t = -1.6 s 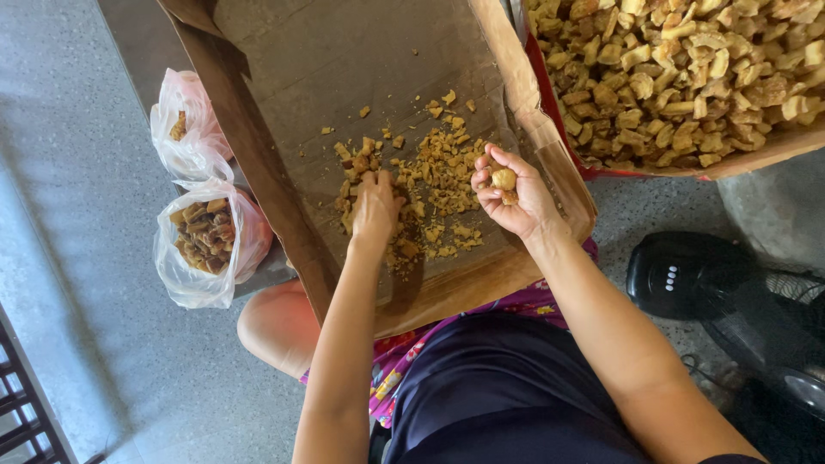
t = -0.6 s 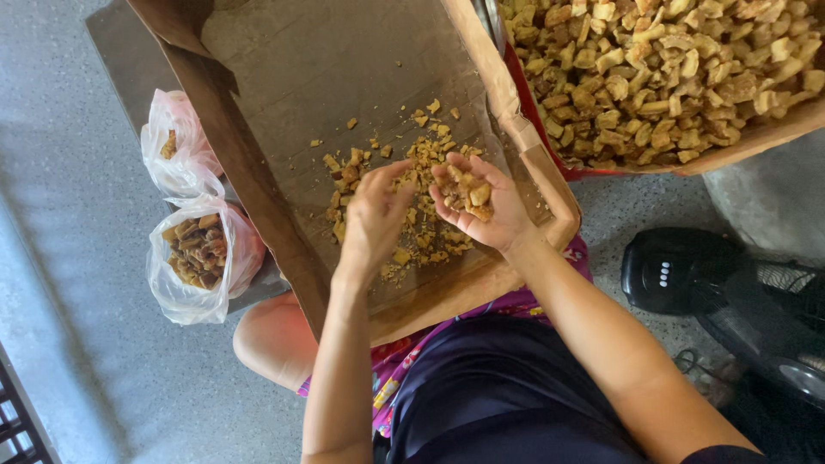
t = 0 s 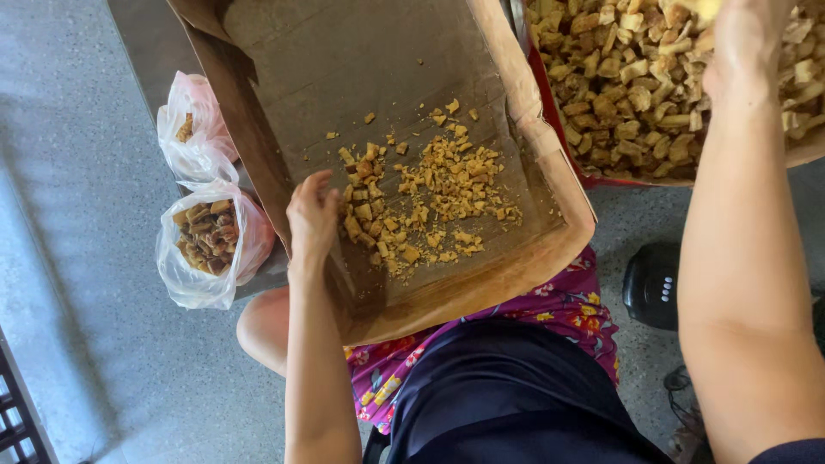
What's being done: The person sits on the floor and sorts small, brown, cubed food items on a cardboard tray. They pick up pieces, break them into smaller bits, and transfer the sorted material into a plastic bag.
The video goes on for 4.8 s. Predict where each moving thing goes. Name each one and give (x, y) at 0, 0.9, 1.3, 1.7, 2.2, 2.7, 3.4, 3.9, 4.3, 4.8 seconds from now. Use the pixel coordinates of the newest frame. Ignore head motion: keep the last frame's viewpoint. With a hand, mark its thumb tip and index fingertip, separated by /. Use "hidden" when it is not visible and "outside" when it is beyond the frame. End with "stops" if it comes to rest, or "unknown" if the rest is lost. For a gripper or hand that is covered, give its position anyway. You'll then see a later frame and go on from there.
handful of yellow dried fruit pieces: hidden hidden (441, 210) (480, 195) (475, 189) (469, 182) (470, 196) (460, 184) (455, 188) (474, 183)
left hand: (333, 191)/(326, 173) (362, 184)/(362, 168) (379, 184)/(377, 160) (378, 191)/(381, 168) (342, 180)/(341, 173) (370, 159)/(369, 152) (356, 162)/(353, 155) (378, 176)/(375, 164) (401, 190)/(403, 184) (391, 200)/(386, 197)
right hand: outside (457, 180)/(454, 176) (442, 173)/(432, 186) (474, 170)/(461, 171) (432, 189)/(433, 195) (477, 152)/(468, 155) (459, 157)/(447, 174) (458, 156)/(449, 169) (467, 153)/(449, 166) (482, 146)/(465, 159)

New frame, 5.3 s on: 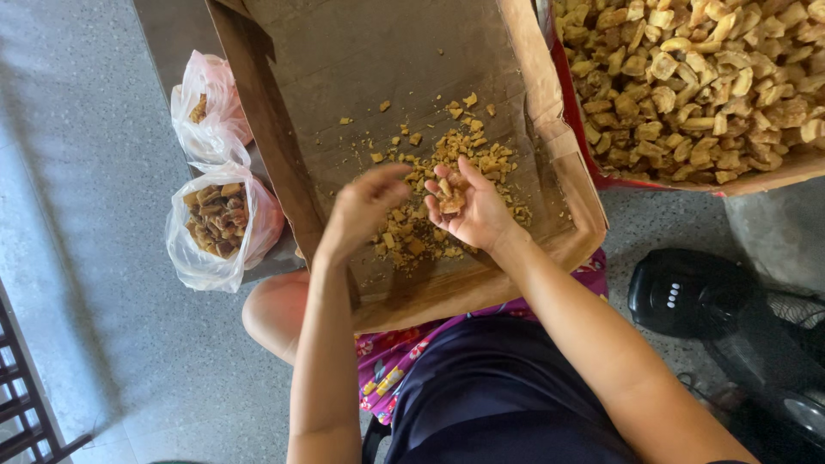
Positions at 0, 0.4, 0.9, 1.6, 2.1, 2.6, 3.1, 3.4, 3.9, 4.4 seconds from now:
handful of yellow dried fruit pieces: (451, 195) (473, 191) (452, 199) (453, 199) (508, 155) hidden hidden hidden hidden hidden
handful of yellow dried fruit pieces: hidden hidden hidden hidden hidden hidden hidden hidden (466, 201) (441, 213)
left hand: (399, 191)/(400, 172) (381, 200)/(386, 186) (414, 196)/(421, 183) (425, 200)/(428, 188) (351, 210)/(346, 190) (345, 218)/(340, 197) (379, 203)/(378, 204) (377, 197)/(373, 199) (376, 239)/(365, 213) (395, 219)/(408, 199)
right hand: (464, 159)/(442, 175) (477, 157)/(463, 170) (470, 157)/(443, 172) (473, 160)/(442, 173) (525, 108)/(505, 133) outside (453, 184)/(450, 180) (454, 183)/(446, 182) (469, 171)/(451, 182) (459, 172)/(437, 184)

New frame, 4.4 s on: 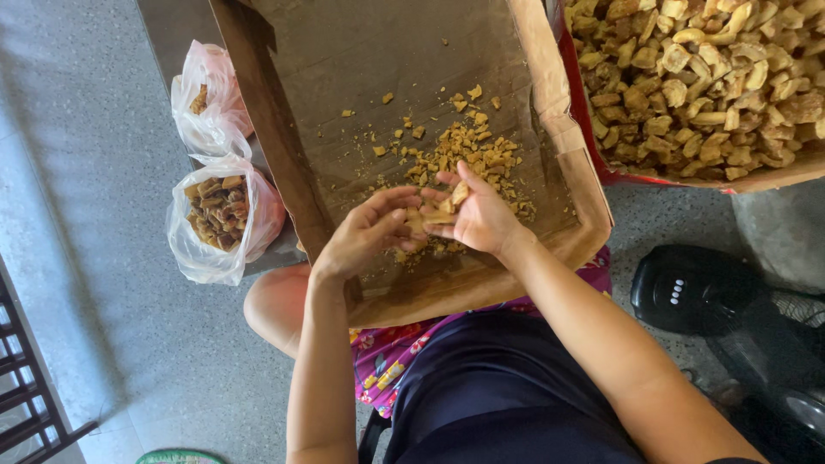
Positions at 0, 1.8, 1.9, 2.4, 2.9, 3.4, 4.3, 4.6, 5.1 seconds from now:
handful of yellow dried fruit pieces: (446, 206) (465, 186) (462, 189) (643, 45) hidden hidden hidden hidden hidden
left hand: (398, 212)/(413, 191) (396, 196)/(410, 192) (405, 195)/(420, 191) (377, 184)/(377, 170) (407, 203)/(408, 191) (371, 175)/(365, 152) (373, 192)/(373, 173) (386, 201)/(378, 169) (417, 194)/(411, 153)
right hand: (465, 165)/(442, 177) (484, 151)/(463, 161) (481, 154)/(458, 163) (661, 7)/(647, 26) outside (437, 182)/(424, 167) (446, 198)/(437, 185) (434, 196)/(440, 189) (457, 160)/(443, 172)

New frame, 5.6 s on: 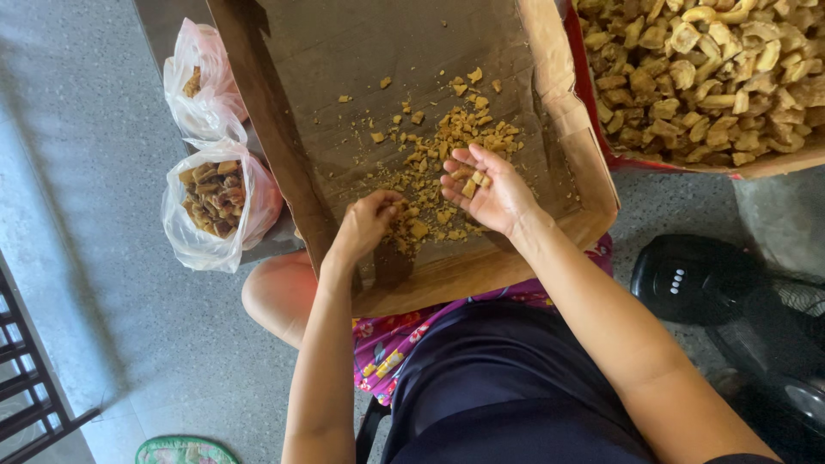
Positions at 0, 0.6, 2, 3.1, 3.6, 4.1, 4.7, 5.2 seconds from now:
handful of yellow dried fruit pieces: (470, 179) (465, 180) (502, 171) (501, 174) (510, 173) (508, 163) (539, 152) (545, 172)
small dark brown fruit piece: hidden hidden hidden (387, 198) (306, 217) (207, 241) stops
left hand: (392, 207)/(397, 194) (388, 223)/(385, 214) (414, 203)/(413, 197) (385, 186)/(390, 183) (319, 190)/(319, 181) (334, 187)/(336, 182) (405, 193)/(409, 173) (438, 140)/(436, 132)
right hand: (473, 148)/(458, 155) (468, 152)/(453, 158) (501, 139)/(492, 145) (510, 135)/(492, 154) (514, 139)/(503, 152) (514, 130)/(498, 135) (533, 120)/(521, 126) (538, 137)/(525, 132)

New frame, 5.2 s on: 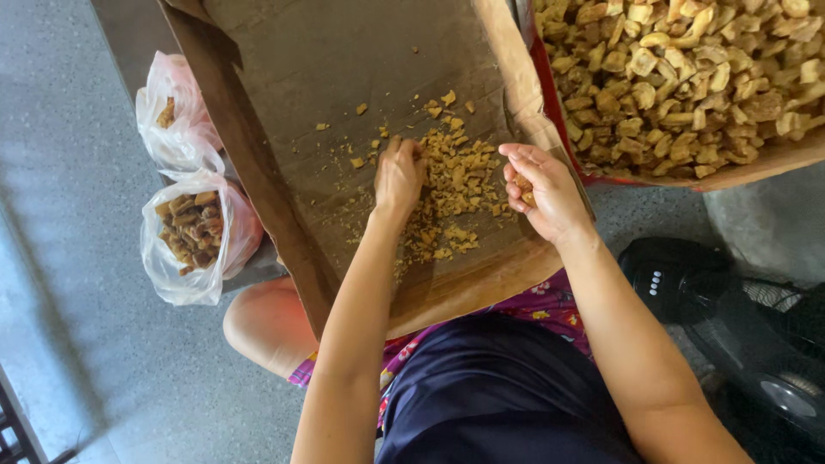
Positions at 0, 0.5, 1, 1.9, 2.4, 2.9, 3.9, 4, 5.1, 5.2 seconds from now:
handful of yellow dried fruit pieces: (523, 188) (466, 213) hidden hidden hidden hidden hidden hidden hidden hidden
pile of yellow crumbs: (449, 180) (449, 180) (449, 180) (449, 180) (449, 180) (395, 125) (422, 197) (422, 200) (418, 189) (419, 188)
left hand: (420, 157)/(418, 149) (438, 185)/(443, 165) (407, 195)/(411, 179) (380, 273)/(367, 272) (310, 139)/(276, 128) (333, 122)/(332, 107) (417, 245)/(418, 249) (416, 271)/(420, 274) (372, 219)/(366, 188) (372, 219)/(373, 189)
right hand: (515, 155)/(502, 150) (459, 177)/(444, 185) outside (466, 128)/(473, 97) (458, 86)/(463, 53) (426, 64)/(419, 38) (457, 235)/(465, 237) (474, 261)/(484, 260) (476, 176)/(465, 159) (473, 182)/(461, 164)

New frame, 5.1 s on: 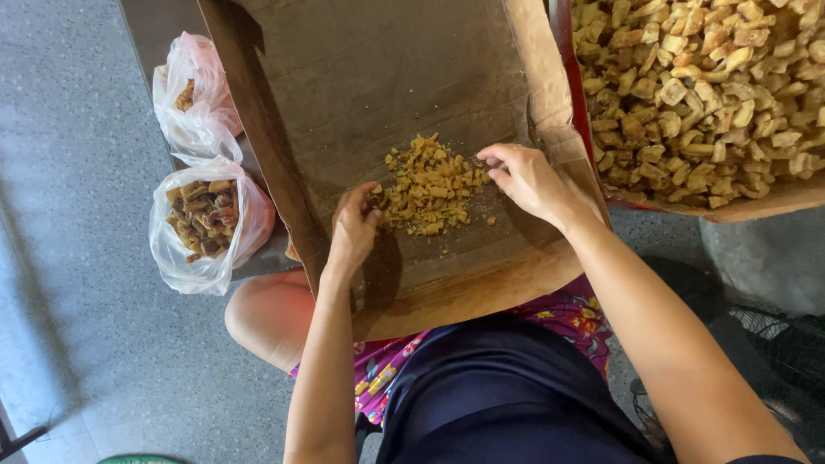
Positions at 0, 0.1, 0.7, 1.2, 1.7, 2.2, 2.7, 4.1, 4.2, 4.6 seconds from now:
left hand: (382, 212)/(379, 180) (381, 212)/(385, 182) (400, 209)/(396, 197) (403, 179)/(405, 169) (395, 174)/(395, 172) (358, 214)/(357, 210) (366, 202)/(370, 197) (411, 218)/(418, 195) (412, 215)/(419, 196) (444, 217)/(440, 192)
right hand: (490, 178)/(480, 160) (486, 183)/(475, 164) (501, 197)/(492, 160) (515, 196)/(489, 155) (503, 201)/(485, 156) (445, 133)/(435, 130) (502, 165)/(503, 156) (494, 171)/(461, 191) (492, 171)/(459, 192) (472, 193)/(453, 191)

